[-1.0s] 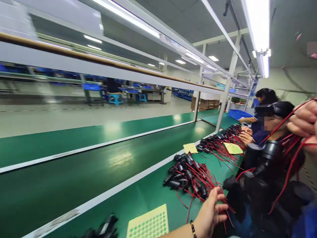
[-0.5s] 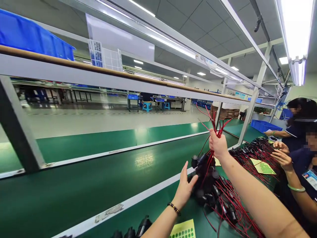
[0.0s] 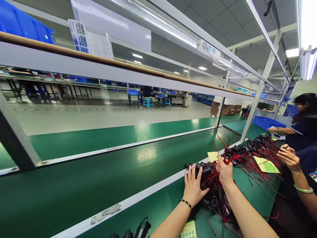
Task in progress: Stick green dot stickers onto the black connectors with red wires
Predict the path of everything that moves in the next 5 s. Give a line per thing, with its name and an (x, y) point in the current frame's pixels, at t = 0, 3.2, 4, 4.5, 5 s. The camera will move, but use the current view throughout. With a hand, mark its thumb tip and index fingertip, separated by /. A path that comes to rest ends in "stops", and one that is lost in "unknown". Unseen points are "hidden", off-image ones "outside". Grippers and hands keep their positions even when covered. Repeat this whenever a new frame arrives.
yellow sheet of green dot stickers: (188, 231) outside outside (199, 237) outside
left hand: (204, 189)/(201, 168) outside outside outside outside
right hand: (218, 155)/(220, 166) outside/(203, 232) outside outside outside

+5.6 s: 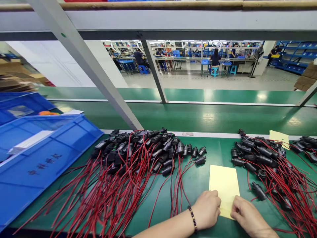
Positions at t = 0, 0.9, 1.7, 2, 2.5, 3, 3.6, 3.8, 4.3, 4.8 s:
yellow sheet of green dot stickers: (224, 190) (224, 190) (224, 190) (224, 190) (224, 190) (224, 189) (223, 188) (224, 188) (231, 202) (221, 190)
left hand: (218, 213)/(218, 212) (218, 212)/(217, 210) (218, 210)/(218, 208) (214, 210)/(212, 209) (211, 206)/(211, 206) (217, 211)/(213, 206) (217, 209)/(213, 206) (216, 207)/(213, 205) (219, 181)/(214, 186) (211, 181)/(207, 180)
right hand: (235, 213)/(234, 217) (234, 212)/(235, 214) (241, 213)/(240, 213) (241, 213)/(242, 215) (240, 211)/(241, 213) (238, 207)/(241, 212) (238, 206)/(241, 210) (238, 207)/(242, 212) (248, 187)/(254, 200) (237, 166)/(243, 174)

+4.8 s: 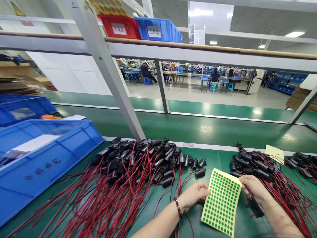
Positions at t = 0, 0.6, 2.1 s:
yellow sheet of green dot stickers: (222, 202) (223, 209) (220, 206)
left hand: (212, 192)/(208, 191) (220, 230)/(219, 211) (236, 237)/(236, 226)
right hand: (237, 178)/(243, 187) (228, 177)/(226, 178) (255, 207)/(255, 191)

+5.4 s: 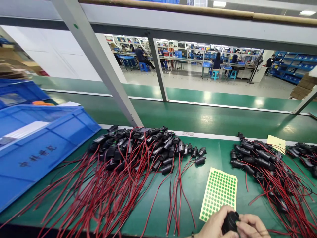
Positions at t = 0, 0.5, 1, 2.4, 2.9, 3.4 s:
black connector with red wires: (230, 223) (194, 183) (169, 157) hidden hidden hidden
black connector with red wires: hidden hidden hidden (257, 180) (237, 211) (213, 200)

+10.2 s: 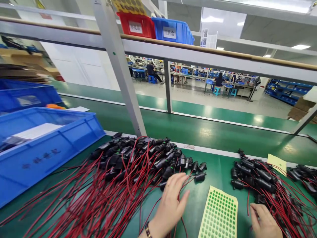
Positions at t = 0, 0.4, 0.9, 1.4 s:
black connector with red wires: hidden (260, 199) (249, 237) (226, 223)
left hand: (185, 189)/(188, 178) (217, 228)/(222, 214) outside/(246, 225) (231, 233)/(230, 228)
right hand: (250, 211)/(249, 207) (258, 200)/(259, 194) unknown

